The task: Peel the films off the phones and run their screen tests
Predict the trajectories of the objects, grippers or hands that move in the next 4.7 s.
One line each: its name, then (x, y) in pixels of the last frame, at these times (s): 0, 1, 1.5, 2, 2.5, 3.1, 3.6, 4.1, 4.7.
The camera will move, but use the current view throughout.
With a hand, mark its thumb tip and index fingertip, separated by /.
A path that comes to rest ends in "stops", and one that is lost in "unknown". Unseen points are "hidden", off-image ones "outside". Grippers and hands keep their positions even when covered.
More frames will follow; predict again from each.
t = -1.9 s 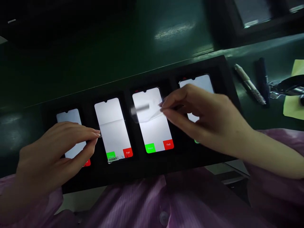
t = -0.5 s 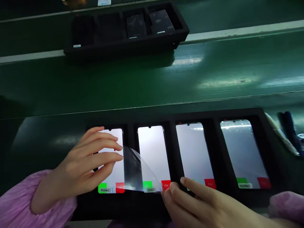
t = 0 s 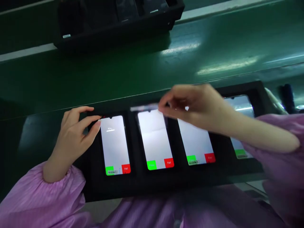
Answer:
clear screen film with label: (147, 111) (155, 142) stops
clear screen film with label: (115, 145) (115, 145) (96, 181) (105, 153) (116, 112) (113, 103) (111, 108) (112, 132) (113, 144)
left hand: (97, 124)/(101, 119) (100, 216)/(110, 222) (54, 190)/(64, 195) (81, 136)/(86, 137) (83, 139)/(89, 129) (99, 150)/(86, 128) (94, 144)/(87, 128) (83, 172)/(81, 159) (108, 184)/(104, 176)

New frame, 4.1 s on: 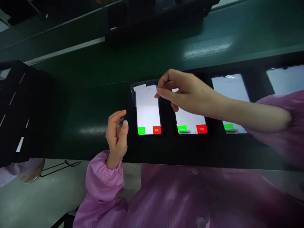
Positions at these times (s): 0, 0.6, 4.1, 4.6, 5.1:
clear screen film with label: (146, 100) (150, 108) stops
left hand: (126, 120)/(125, 110) (139, 144)/(140, 130) (157, 116)/(147, 100) (169, 128)/(159, 109) (183, 129)/(181, 107)
right hand: (156, 91)/(158, 90) (243, 140)/(228, 131) (286, 137)/(269, 121) unknown

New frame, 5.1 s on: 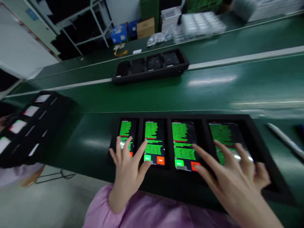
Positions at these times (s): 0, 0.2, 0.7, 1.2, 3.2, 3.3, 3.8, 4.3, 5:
left hand: (146, 158)/(147, 142) (142, 177)/(149, 164) (119, 168)/(118, 154) (147, 149)/(147, 138) (121, 158)/(120, 149) (121, 158)/(120, 150) (120, 159)/(118, 149) (121, 157)/(121, 149) (126, 152)/(125, 143)
right hand: (197, 165)/(193, 147) (184, 184)/(183, 167) (245, 191)/(235, 174) (188, 156)/(191, 141) unknown

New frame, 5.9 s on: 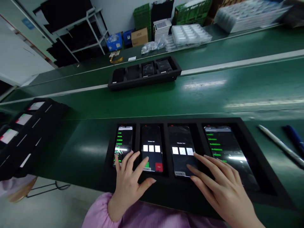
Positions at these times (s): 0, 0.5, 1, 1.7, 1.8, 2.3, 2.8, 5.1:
black foam tray of four phones: (167, 151) (167, 151) (167, 151) (167, 151) (167, 151) (167, 151) (167, 151) (164, 130)
left hand: (151, 175)/(147, 158) (152, 175)/(149, 158) (150, 175)/(148, 159) (149, 174)/(150, 159) (149, 174)/(148, 159) (153, 164)/(146, 148) (131, 168)/(123, 158) (116, 114)/(121, 113)
right hand: (193, 173)/(189, 164) (194, 173)/(189, 165) (188, 164)/(185, 154) (261, 188)/(242, 171) (265, 190)/(244, 171) (214, 178)/(204, 167) (194, 176)/(188, 165) unknown

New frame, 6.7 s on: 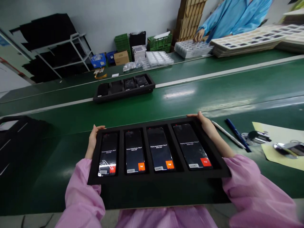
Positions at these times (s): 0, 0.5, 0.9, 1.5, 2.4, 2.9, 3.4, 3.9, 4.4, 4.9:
left hand: (96, 124)/(102, 126) (97, 126)/(103, 128) (92, 132)/(92, 132) (127, 179)/(123, 166) (128, 188)/(125, 168) (100, 185)/(99, 172) (99, 163)/(98, 150) (130, 146)/(130, 138) (104, 153)/(103, 145) (105, 153)/(105, 146)
right hand: (194, 112)/(187, 117) (194, 111)/(187, 117) (208, 130)/(201, 129) (167, 176)/(163, 169) (179, 162)/(168, 152) unknown

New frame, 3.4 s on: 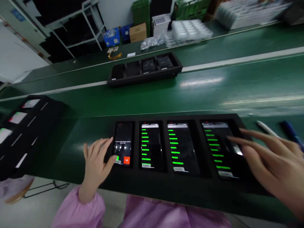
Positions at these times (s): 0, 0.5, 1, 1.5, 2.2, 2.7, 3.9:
black foam tray of four phones: (166, 149) (166, 149) (166, 149) (166, 149) (166, 149) (166, 149) (164, 118)
left hand: (114, 151)/(113, 138) (146, 137)/(146, 129) (119, 141)/(118, 132) (119, 141)/(120, 134) (143, 141)/(143, 132) (143, 141)/(143, 134) (116, 128)/(108, 120)
right hand: (239, 148)/(224, 138) (179, 137)/(176, 128) (218, 140)/(212, 134) unknown

